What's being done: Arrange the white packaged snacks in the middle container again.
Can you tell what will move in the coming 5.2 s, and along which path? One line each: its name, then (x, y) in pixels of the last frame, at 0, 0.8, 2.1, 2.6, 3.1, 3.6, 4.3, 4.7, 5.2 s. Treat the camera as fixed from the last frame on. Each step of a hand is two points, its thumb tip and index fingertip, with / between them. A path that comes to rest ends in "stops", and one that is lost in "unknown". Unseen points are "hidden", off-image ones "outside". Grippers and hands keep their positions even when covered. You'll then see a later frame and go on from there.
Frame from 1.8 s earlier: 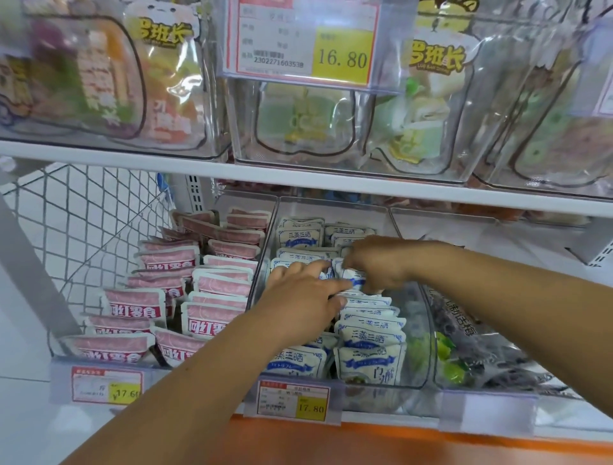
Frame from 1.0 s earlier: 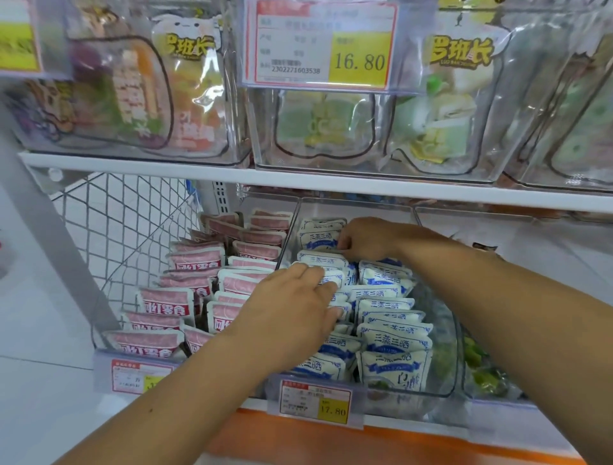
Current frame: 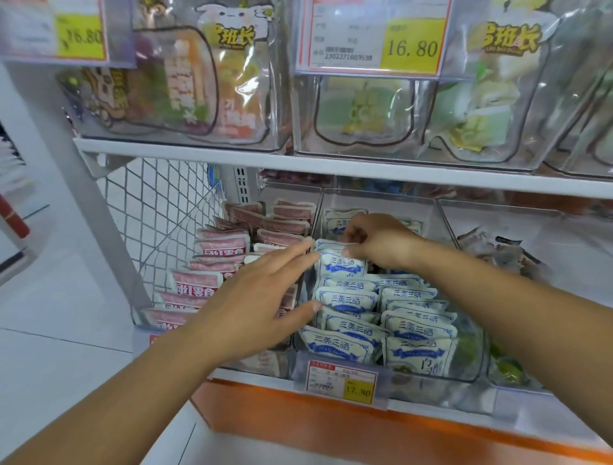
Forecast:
white and blue snack packet: (342, 266) (338, 290) hidden hidden hidden hidden hidden hidden hidden
left hand: (321, 304)/(324, 242) (316, 318)/(319, 246) (359, 320)/(357, 296) (397, 307)/(389, 269) (376, 272)/(357, 236) (381, 260)/(360, 231) (378, 258)/(360, 231) (391, 265)/(375, 232) (387, 309)/(370, 271)
right hand: (341, 250)/(343, 241) (333, 282)/(337, 273) (408, 337)/(400, 298) (406, 271)/(411, 263) (352, 236)/(359, 244) (360, 234)/(366, 237) (356, 209)/(349, 204) (391, 262)/(379, 236) (393, 304)/(378, 262)

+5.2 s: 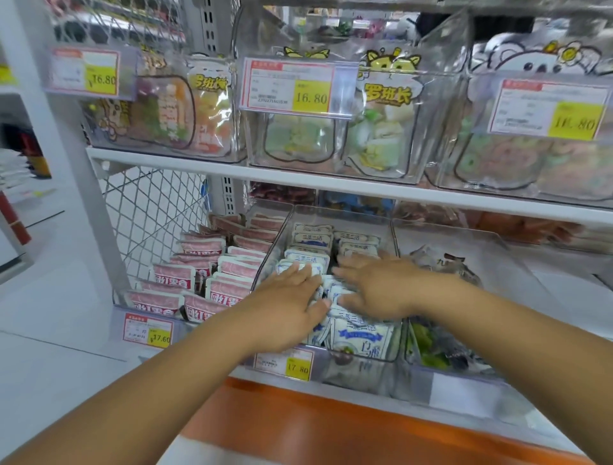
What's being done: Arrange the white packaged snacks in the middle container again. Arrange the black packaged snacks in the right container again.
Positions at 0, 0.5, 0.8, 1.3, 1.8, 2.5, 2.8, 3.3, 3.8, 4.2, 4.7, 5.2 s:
white and blue snack packet: (354, 276) (352, 282) (359, 280) (364, 285) hidden hidden hidden hidden hidden hidden hidden hidden
black plum snack packet: hidden (436, 321) (436, 321) (437, 319) (437, 316) (455, 306) (437, 256) (392, 270) (453, 289) (449, 352) (441, 350) (443, 350)
black plum snack packet: hidden hidden hidden hidden hidden hidden (443, 321) (421, 336) (479, 307) (482, 314) (467, 327) (452, 333)
left hand: (328, 299)/(322, 271) (337, 323)/(345, 289) (336, 323)/(340, 284) (334, 343)/(338, 295) (434, 330)/(440, 292) (462, 314)/(464, 273) (441, 264)/(430, 243) (391, 276)/(379, 251) (457, 297)/(439, 279) (470, 365)/(456, 334) (459, 344)/(465, 296) (468, 355)/(454, 313)
right hand: (337, 298)/(332, 266) (355, 282)/(347, 274) (354, 274)/(347, 265) (381, 314)/(361, 287) (459, 317)/(474, 329) (475, 309)/(467, 290) (470, 323)/(463, 318) (412, 355)/(406, 311) (465, 295)/(462, 288) (478, 325)/(464, 286) (484, 326)/(464, 313) (505, 372)/(481, 354)

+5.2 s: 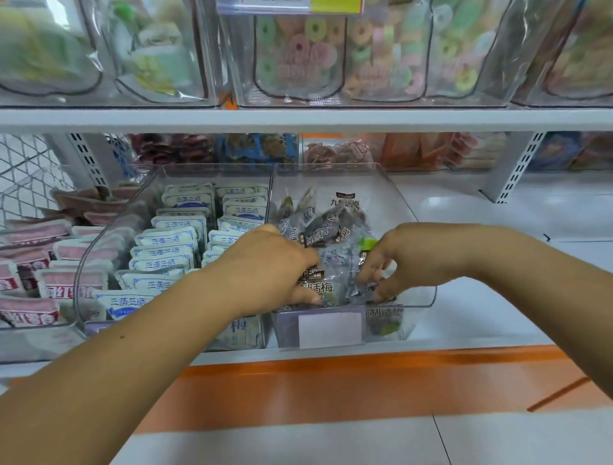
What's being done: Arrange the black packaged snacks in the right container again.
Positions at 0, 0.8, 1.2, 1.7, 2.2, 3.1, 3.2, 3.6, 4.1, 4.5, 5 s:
black plum snack packet: (318, 290) (319, 302) (315, 304) (315, 305) (315, 303) (321, 301) (322, 301) (320, 305) stops
black plum snack packet: (321, 271) (312, 289) (313, 291) (314, 292) (313, 292) (315, 286) (316, 287) (312, 291) stops
black plum snack packet: (359, 268) (344, 277) (347, 279) (350, 275) (348, 271) (330, 270) (334, 273) (333, 271) (328, 274) stops
left hand: (333, 290)/(327, 251) (312, 299)/(326, 282) (309, 301)/(325, 288) (309, 304)/(326, 288) (311, 304)/(326, 287) (319, 294)/(317, 254) (323, 292)/(319, 267) (319, 301)/(338, 277) (325, 295)/(337, 275) (316, 299)/(324, 292) (324, 291)/(338, 272)
right hand: (369, 298)/(352, 285) (347, 293)/(316, 280) (322, 259)/(306, 268) (332, 275)/(304, 260) (331, 256)/(306, 258) (340, 256)/(323, 264) (338, 257)/(326, 266) (355, 295)/(308, 266) (362, 298)/(304, 263) (346, 289)/(298, 266) (345, 267)/(353, 268)

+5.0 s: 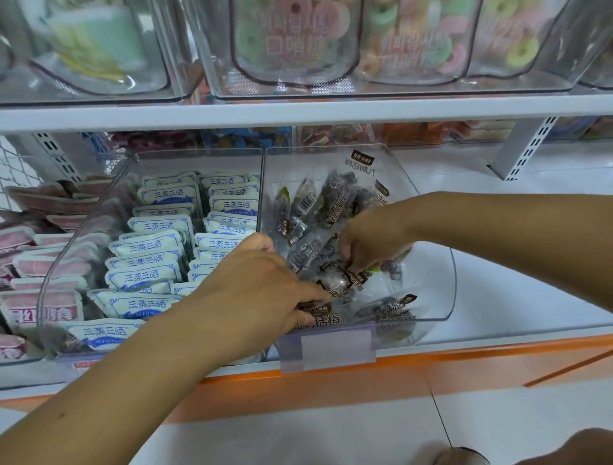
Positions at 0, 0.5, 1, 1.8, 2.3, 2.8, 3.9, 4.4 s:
black plum snack packet: (332, 283) (328, 286) (330, 285) (321, 280) (315, 278) hidden hidden hidden
black plum snack packet: (374, 266) (374, 270) (372, 271) (358, 258) (373, 264) (373, 274) (388, 295) (385, 300)
black plum snack packet: hidden hidden hidden hidden hidden hidden (400, 214) (372, 262)
left hand: (330, 309)/(344, 281) (328, 306)/(343, 273) (329, 305)/(344, 272) (325, 305)/(324, 268) (315, 302)/(323, 256) (363, 305)/(353, 232) (371, 295)/(356, 268) (371, 303)/(338, 242)
right hand: (349, 268)/(357, 268) (343, 275)/(321, 249) (335, 273)/(318, 254) (360, 229)/(333, 237) (388, 251)/(348, 239) (378, 237)/(363, 240) (434, 213)/(431, 191) (398, 254)/(384, 246)

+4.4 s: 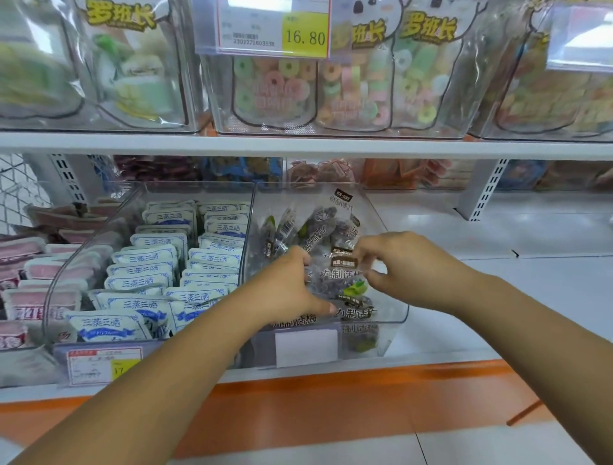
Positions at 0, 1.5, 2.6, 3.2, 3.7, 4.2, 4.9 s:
black plum snack packet: (341, 273) (348, 290) (348, 288) (349, 288) (347, 293) (337, 284) (337, 292)
left hand: (339, 308)/(314, 258) (337, 303)/(352, 270) (338, 302)/(357, 275) (337, 301)/(357, 279) (339, 304)/(345, 266) (328, 286)/(328, 267) (281, 250)/(285, 226)
right hand: (362, 266)/(350, 259) (326, 265)/(303, 265) (330, 257)/(308, 263) (332, 240)/(317, 246) (336, 272)/(313, 257) (343, 256)/(320, 229) (319, 272)/(297, 250)

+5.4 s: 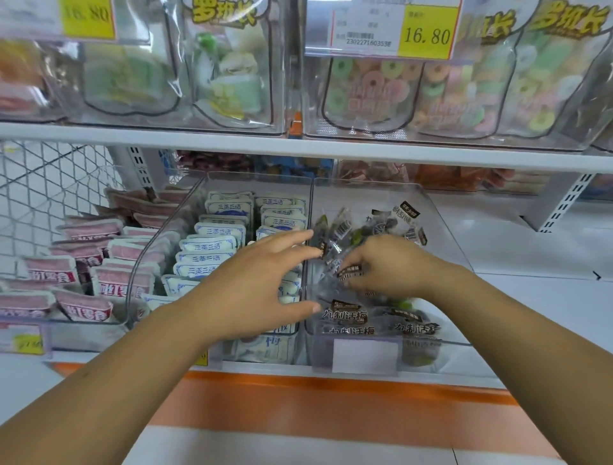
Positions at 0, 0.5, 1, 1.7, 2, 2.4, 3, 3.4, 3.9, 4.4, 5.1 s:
black plum snack packet: hidden hidden hidden (353, 265) (360, 245) (364, 242) (399, 241) (415, 263) (359, 268) stops
left hand: (325, 306)/(330, 243) (362, 285)/(364, 239) (354, 282)/(348, 271) (348, 292)/(352, 280) (342, 284)/(347, 271) (343, 254)/(337, 204) (356, 272)/(357, 212) (350, 294)/(350, 281) (339, 253)/(336, 254) (352, 288)/(364, 256) (337, 267)/(380, 278)
right hand: (340, 284)/(339, 279) (376, 300)/(362, 269) (409, 295)/(373, 271) (371, 276)/(343, 263) (367, 231)/(362, 223) (373, 229)/(372, 221) (405, 240)/(400, 224) (421, 274)/(411, 261) (355, 287)/(347, 272) (387, 237)/(375, 241) (377, 263)/(348, 256)

